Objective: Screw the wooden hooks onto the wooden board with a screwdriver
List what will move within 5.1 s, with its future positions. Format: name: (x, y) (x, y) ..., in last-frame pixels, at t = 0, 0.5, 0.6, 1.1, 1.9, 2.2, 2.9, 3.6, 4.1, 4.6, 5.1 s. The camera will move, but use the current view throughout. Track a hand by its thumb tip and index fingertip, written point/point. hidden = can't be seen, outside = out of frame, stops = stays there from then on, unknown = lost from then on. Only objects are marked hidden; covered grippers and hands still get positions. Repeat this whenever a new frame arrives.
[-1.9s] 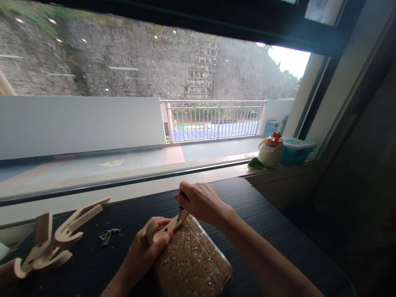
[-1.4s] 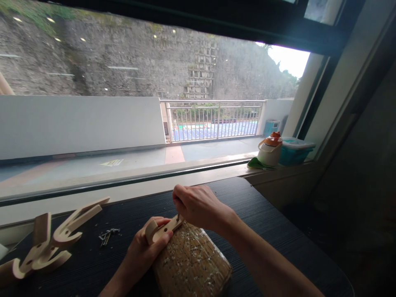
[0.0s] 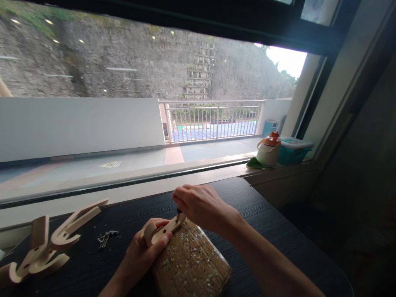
small black-handled screwdriver: (179, 210) (180, 209) (179, 213) (182, 212) (188, 211) (187, 212) (187, 212) (187, 212) (186, 212) (185, 213) (188, 211)
light wooden hook: (166, 229) (167, 229) (168, 232) (172, 236) stops
left hand: (169, 232)/(171, 225) (169, 232)/(172, 225) (171, 235)/(174, 228) (175, 238)/(179, 232) stops
right hand: (176, 198)/(181, 204) (178, 195)/(184, 201) (176, 200)/(178, 202) (175, 198)/(184, 199) (183, 200)/(190, 200) (184, 199)/(185, 204) (186, 202)/(185, 200) (181, 207)/(183, 202) (180, 204)/(188, 206) (185, 201)/(186, 207) (184, 202)/(188, 201)

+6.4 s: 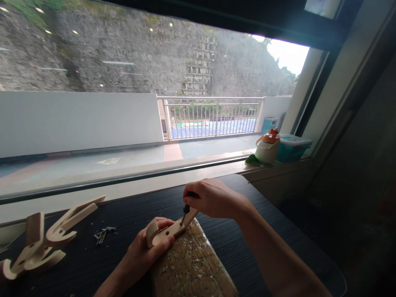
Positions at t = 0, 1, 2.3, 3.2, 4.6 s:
right hand: (186, 199)/(188, 202) (177, 190)/(184, 193) (181, 190)/(187, 195) (179, 189)/(187, 195) (179, 196)/(185, 198)

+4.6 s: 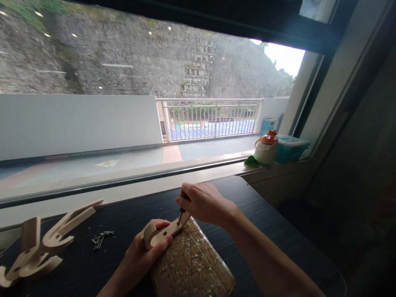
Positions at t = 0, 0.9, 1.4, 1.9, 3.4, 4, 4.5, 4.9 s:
right hand: (178, 199)/(184, 201) (182, 197)/(186, 197) (182, 200)/(184, 204) (179, 197)/(188, 204) (176, 206)/(179, 207) (181, 194)/(188, 198) stops

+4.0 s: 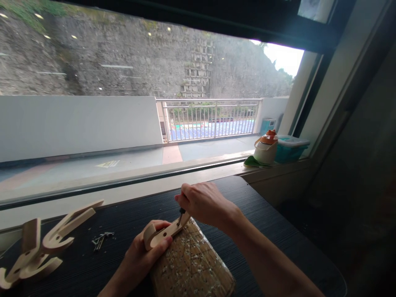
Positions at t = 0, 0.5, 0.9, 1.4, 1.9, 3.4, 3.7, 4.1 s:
small black-handled screwdriver: (183, 210) (182, 210) (185, 208) (178, 210) (179, 210) (183, 214) (182, 213) (195, 229)
light wooden hook: (167, 233) (167, 232) (167, 233) (167, 233) (167, 233) (171, 238) (170, 238) (188, 252)
worn wooden board: (191, 263) (192, 264) (191, 264) (192, 265) (191, 265) (192, 269) (192, 271) (208, 280)
left hand: (170, 235)/(172, 229) (169, 236)/(171, 229) (169, 236)/(172, 229) (169, 237)/(172, 229) (169, 237)/(172, 229) (172, 241)/(176, 234) (172, 242)/(177, 235) (188, 261)/(193, 250)
right hand: (180, 195)/(187, 199) (181, 199)/(184, 202) (182, 201)/(186, 200) (172, 200)/(178, 200) (180, 204)/(178, 204) (181, 206)/(183, 208) (175, 202)/(187, 206) (197, 228)/(197, 232)

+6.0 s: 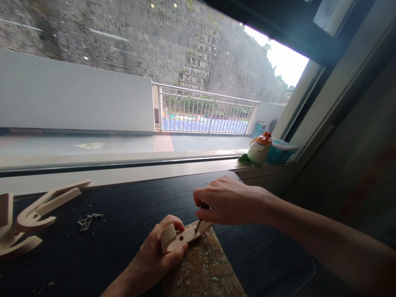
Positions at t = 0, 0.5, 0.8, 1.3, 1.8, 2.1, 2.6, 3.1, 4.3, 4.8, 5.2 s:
small black-handled screwdriver: (202, 213) (201, 215) (201, 215) (199, 210) (220, 173) (206, 189) (205, 190) (211, 209) (187, 216) (189, 212) (189, 218)
light wooden hook: (186, 236) (186, 235) (187, 235) (187, 235) (179, 226) (182, 228) (182, 229) (182, 230) (177, 232) (180, 234) (180, 234)
worn wooden board: (203, 267) (202, 267) (204, 269) (203, 269) (196, 258) (196, 245) (196, 240) (196, 240) (190, 269) (195, 278) (196, 282)
left hand: (184, 243)/(183, 237) (184, 243)/(183, 237) (184, 244)/(183, 237) (184, 243)/(183, 237) (177, 237)/(177, 229) (178, 235)/(181, 228) (177, 238)/(178, 231) (176, 239)/(176, 232) (172, 235)/(177, 219) (174, 235)/(174, 241) (174, 234)/(174, 240)
right hand: (200, 213)/(205, 209) (202, 210)/(204, 215) (196, 210)/(205, 206) (192, 203)/(203, 203) (225, 161)/(226, 170) (212, 184)/(208, 186) (210, 187)/(207, 187) (210, 205)/(215, 203) (191, 219)/(185, 224) (186, 216)/(184, 206) (184, 210)/(192, 213)

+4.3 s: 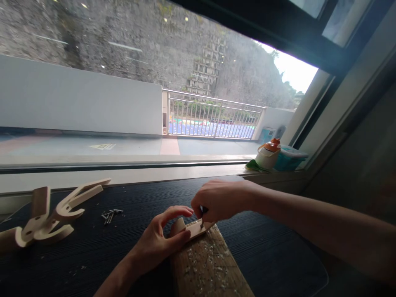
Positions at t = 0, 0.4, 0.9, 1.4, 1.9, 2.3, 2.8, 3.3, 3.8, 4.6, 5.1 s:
worn wooden board: (207, 263) (211, 272) (212, 275) (212, 276) (211, 271) (212, 272) (212, 272) (212, 269) (212, 270) stops
left hand: (190, 230)/(193, 217) (190, 232)/(191, 237) stops
right hand: (207, 217)/(202, 222) (203, 214)/(200, 205) (202, 208)/(207, 212) (205, 210)/(205, 212) (209, 211)/(205, 210) (204, 208)/(211, 205) (205, 208)/(208, 206) (208, 207)/(206, 209) (204, 203)/(206, 204) (212, 200)/(208, 201) (202, 205)/(209, 200)

